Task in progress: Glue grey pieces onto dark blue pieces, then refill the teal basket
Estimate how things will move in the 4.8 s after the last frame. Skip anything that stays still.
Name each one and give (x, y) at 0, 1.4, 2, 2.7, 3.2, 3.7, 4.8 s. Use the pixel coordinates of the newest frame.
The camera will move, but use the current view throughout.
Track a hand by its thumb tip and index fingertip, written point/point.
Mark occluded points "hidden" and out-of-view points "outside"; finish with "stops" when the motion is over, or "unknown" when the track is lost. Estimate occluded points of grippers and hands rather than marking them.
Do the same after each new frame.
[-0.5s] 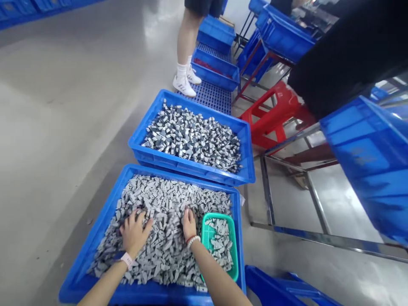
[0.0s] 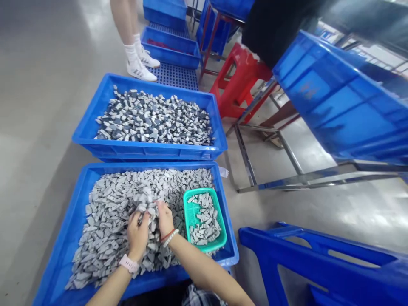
teal plastic basket: (205, 220) (205, 220) (205, 220) (205, 220) (205, 220) (205, 220) (198, 213)
handful of grey pieces: hidden hidden hidden (144, 254) (152, 246) (187, 215) hidden
left hand: (148, 210)/(147, 210) (156, 220)/(157, 219) (145, 214)/(143, 207) (130, 247)/(131, 241) (153, 241)/(148, 234) (188, 211)/(188, 205) (190, 206)/(186, 194)
right hand: (160, 199)/(152, 205) (165, 221)/(160, 221) (182, 242)/(184, 227) (156, 243)/(162, 239) unknown

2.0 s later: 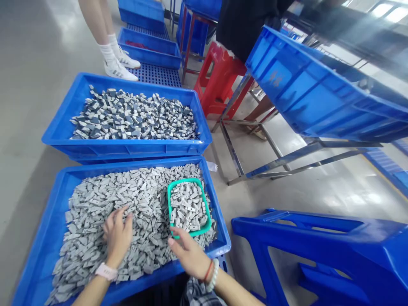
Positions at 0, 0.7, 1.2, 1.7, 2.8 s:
handful of grey pieces: hidden (132, 258) (140, 248) (173, 209) hidden
left hand: (130, 215)/(128, 209) (116, 252)/(117, 247) (140, 242)/(135, 237) (173, 205)/(174, 200) (178, 202)/(174, 191)
right hand: (170, 237)/(172, 224) (145, 244)/(152, 241) unknown

